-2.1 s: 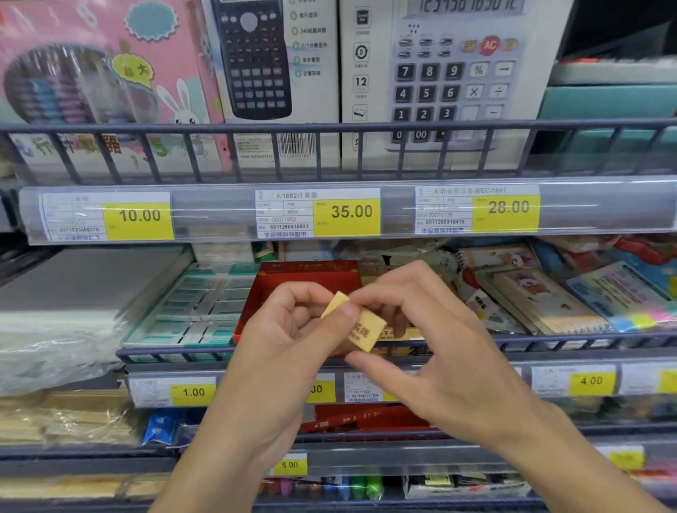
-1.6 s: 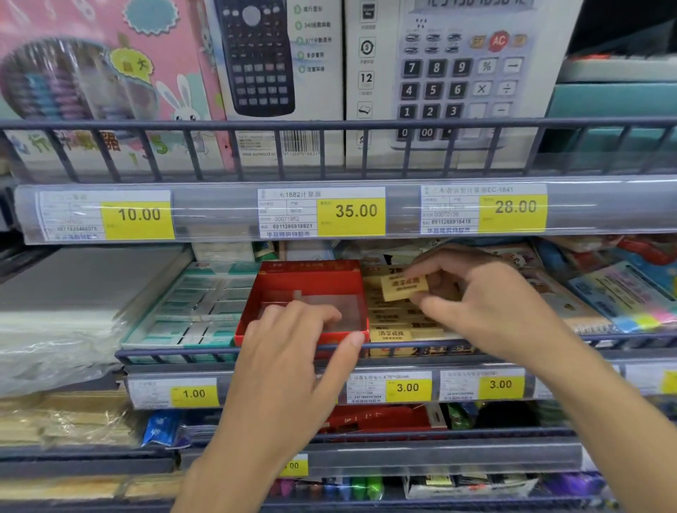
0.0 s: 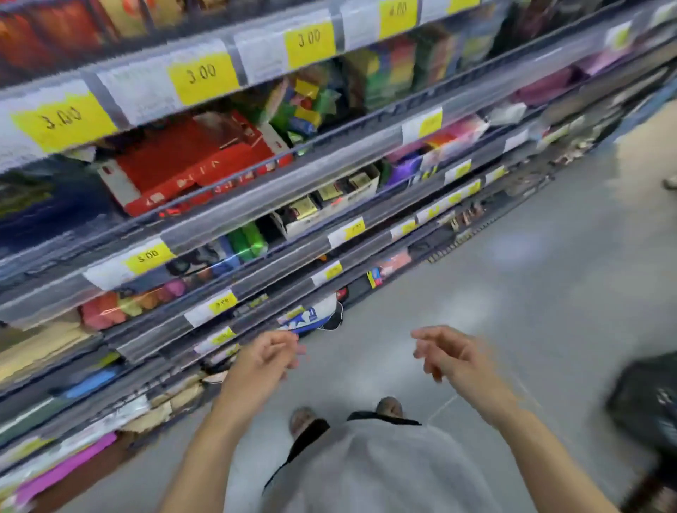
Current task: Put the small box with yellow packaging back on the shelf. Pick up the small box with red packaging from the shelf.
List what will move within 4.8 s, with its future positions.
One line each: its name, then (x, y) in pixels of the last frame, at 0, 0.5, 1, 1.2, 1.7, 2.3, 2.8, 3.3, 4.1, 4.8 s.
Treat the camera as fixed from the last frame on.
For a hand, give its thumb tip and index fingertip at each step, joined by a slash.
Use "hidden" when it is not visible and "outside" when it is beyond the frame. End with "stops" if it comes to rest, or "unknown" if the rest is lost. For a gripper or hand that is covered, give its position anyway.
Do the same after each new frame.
left hand: (291, 347)/(298, 341) (417, 377)/(419, 377) (464, 284)/(467, 285) (499, 229)/(493, 235) (544, 132)/(555, 126) outside outside outside outside outside
right hand: (421, 348)/(413, 343) (554, 423)/(544, 417) (588, 304)/(583, 297) (602, 284)/(595, 278) (613, 170)/(608, 165) outside outside outside outside outside

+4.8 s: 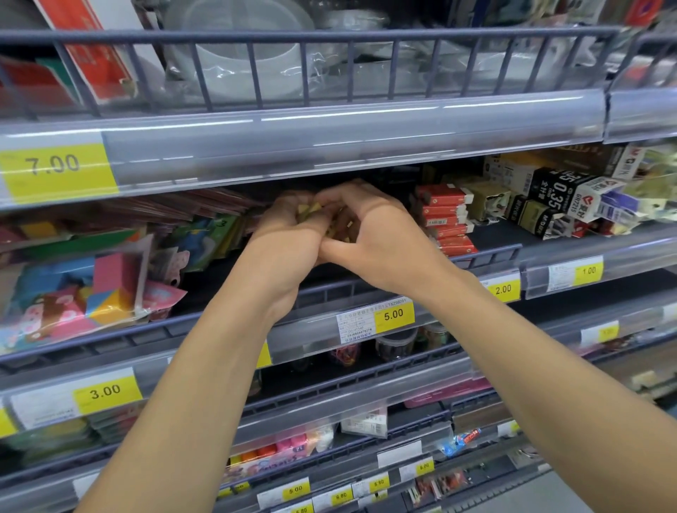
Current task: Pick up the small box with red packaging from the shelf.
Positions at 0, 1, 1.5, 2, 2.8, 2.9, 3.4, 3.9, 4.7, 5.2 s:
bunch of small yellow boxed erasers: (309, 213) (309, 220) (287, 227) (280, 229) (295, 249) (292, 250) (286, 243) (282, 239) (276, 212) (283, 226)
left hand: (322, 212)/(324, 198) (355, 214)/(328, 215) (316, 224)/(311, 213) (307, 218)/(298, 212) (317, 227)/(310, 210) (317, 229)/(309, 211) (318, 214)/(301, 202) (309, 212)/(299, 196) (284, 194)/(291, 193) (311, 202)/(302, 197)
right hand: (312, 245)/(310, 199) (337, 249)/(329, 210) (350, 228)/(325, 201) (330, 229)/(319, 204) (355, 211)/(336, 189) (356, 219)/(332, 195) (329, 223)/(324, 202) (289, 247)/(294, 206) (301, 211)/(312, 202) (314, 222)/(305, 210)

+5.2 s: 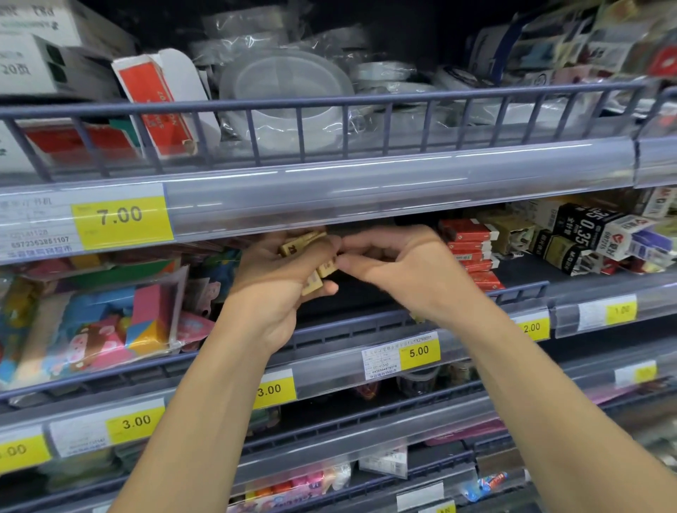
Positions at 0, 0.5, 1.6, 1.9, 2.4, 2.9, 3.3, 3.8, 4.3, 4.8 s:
bunch of small yellow boxed erasers: (310, 259) (320, 268) (327, 264) (321, 267) (321, 267) (324, 267) (324, 270) (325, 274) (352, 487) outside
small yellow boxed eraser: hidden (429, 310) (429, 310) (429, 310) (429, 310) (429, 310) (430, 313) (407, 268) (438, 477) outside
left hand: (339, 238)/(331, 234) (349, 254)/(337, 241) (350, 252)/(337, 235) (347, 248)/(337, 235) (336, 243)/(334, 235) (340, 247)/(338, 240) (341, 250)/(340, 242) (342, 255)/(340, 244) (377, 478)/(373, 450) outside
right hand: (342, 258)/(334, 246) (408, 271)/(400, 255) (356, 251)/(352, 236) (347, 263)/(334, 253) (405, 259)/(391, 249) (414, 304)/(404, 299) (397, 310)/(417, 304) (394, 232)/(400, 263) (428, 466)/(424, 464) outside

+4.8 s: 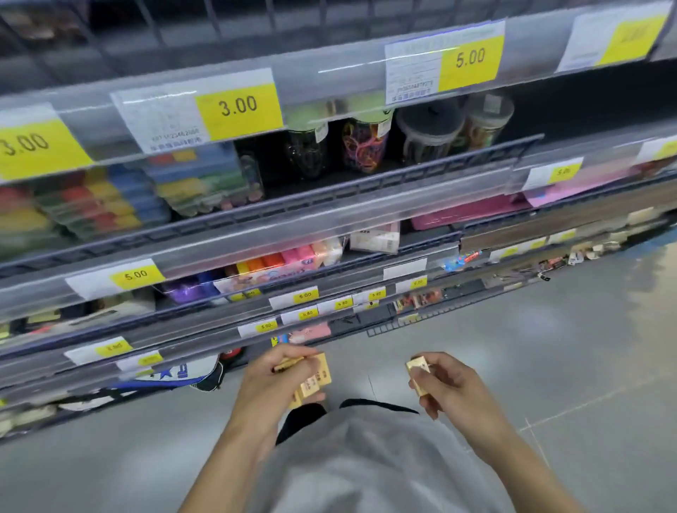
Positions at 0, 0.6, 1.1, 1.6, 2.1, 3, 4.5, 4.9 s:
bunch of small yellow boxed erasers: (307, 378) outside outside outside outside hidden hidden hidden
small yellow boxed eraser: (419, 374) (317, 419) outside outside outside hidden hidden hidden
left hand: (316, 365)/(317, 359) outside outside outside outside unknown
right hand: (413, 370)/(410, 367) (311, 421)/(309, 421) outside outside outside unknown

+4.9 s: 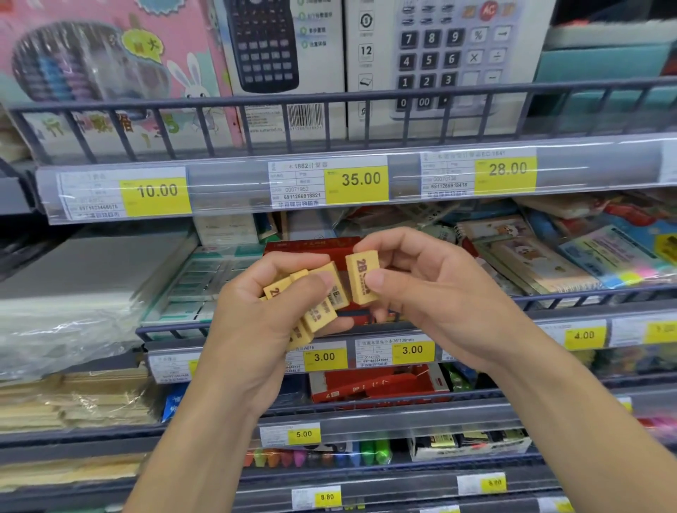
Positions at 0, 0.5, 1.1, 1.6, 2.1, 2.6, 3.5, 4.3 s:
bunch of small yellow boxed erasers: (308, 303) (308, 297) (310, 297) (312, 296) (327, 301) (314, 298) (308, 305) (279, 295)
small yellow boxed eraser: (364, 276) (448, 261) (432, 299) (428, 303) hidden hidden hidden hidden
small yellow boxed eraser: hidden hidden hidden hidden hidden (354, 275) (352, 278) (412, 246)
left hand: (341, 280)/(331, 270) (332, 280)/(328, 266) (333, 277)/(329, 267) (334, 275)/(332, 266) (354, 284)/(349, 270) (349, 276)/(332, 267) (343, 292)/(337, 271) (313, 280)/(302, 264)
right hand: (369, 279)/(355, 258) (447, 262)/(438, 250) (419, 292)/(422, 290) (414, 300)/(426, 287) (402, 262)/(400, 258) (358, 285)/(353, 258) (355, 291)/(346, 266) (410, 258)/(408, 242)

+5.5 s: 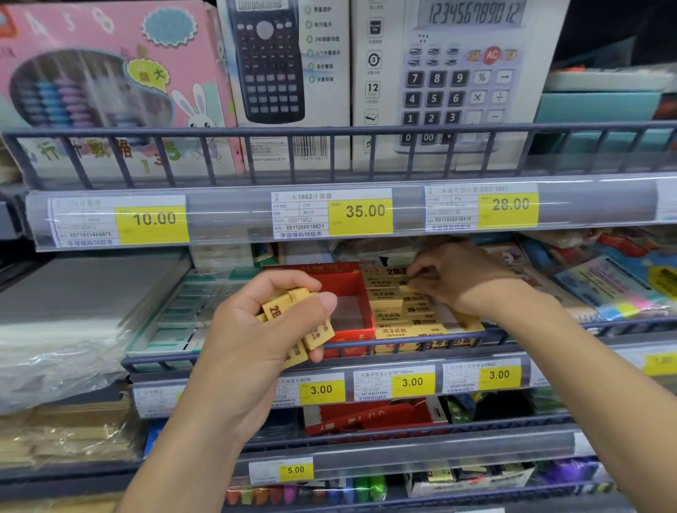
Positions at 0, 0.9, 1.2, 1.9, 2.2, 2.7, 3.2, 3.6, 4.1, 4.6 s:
bunch of small yellow boxed erasers: (297, 325) (288, 339) (291, 340) (305, 328) (305, 326) (313, 328) (300, 329) (281, 342) (287, 349) (271, 355)
small yellow boxed eraser: hidden (337, 300) (335, 305) (449, 268) (440, 285) (444, 286) hidden hidden hidden hidden
small yellow boxed eraser: hidden hidden hidden hidden hidden hidden (334, 317) (332, 316) (329, 307) (316, 311)
left hand: (334, 307)/(322, 292) (325, 312)/(320, 294) (325, 306)/(323, 303) (333, 303)/(333, 292) (333, 298)/(331, 294) (353, 303)/(339, 293) (342, 300)/(331, 289) (332, 308)/(321, 295) (342, 318)/(329, 303) (311, 321)/(313, 312)
right hand: (408, 281)/(403, 278) (339, 326)/(333, 297) (333, 333)/(335, 288) (441, 284)/(436, 258) (427, 300)/(423, 280) (426, 298)/(420, 282) (340, 341)/(329, 283) (340, 346)/(334, 277) (317, 342)/(314, 274) (320, 342)/(310, 277)

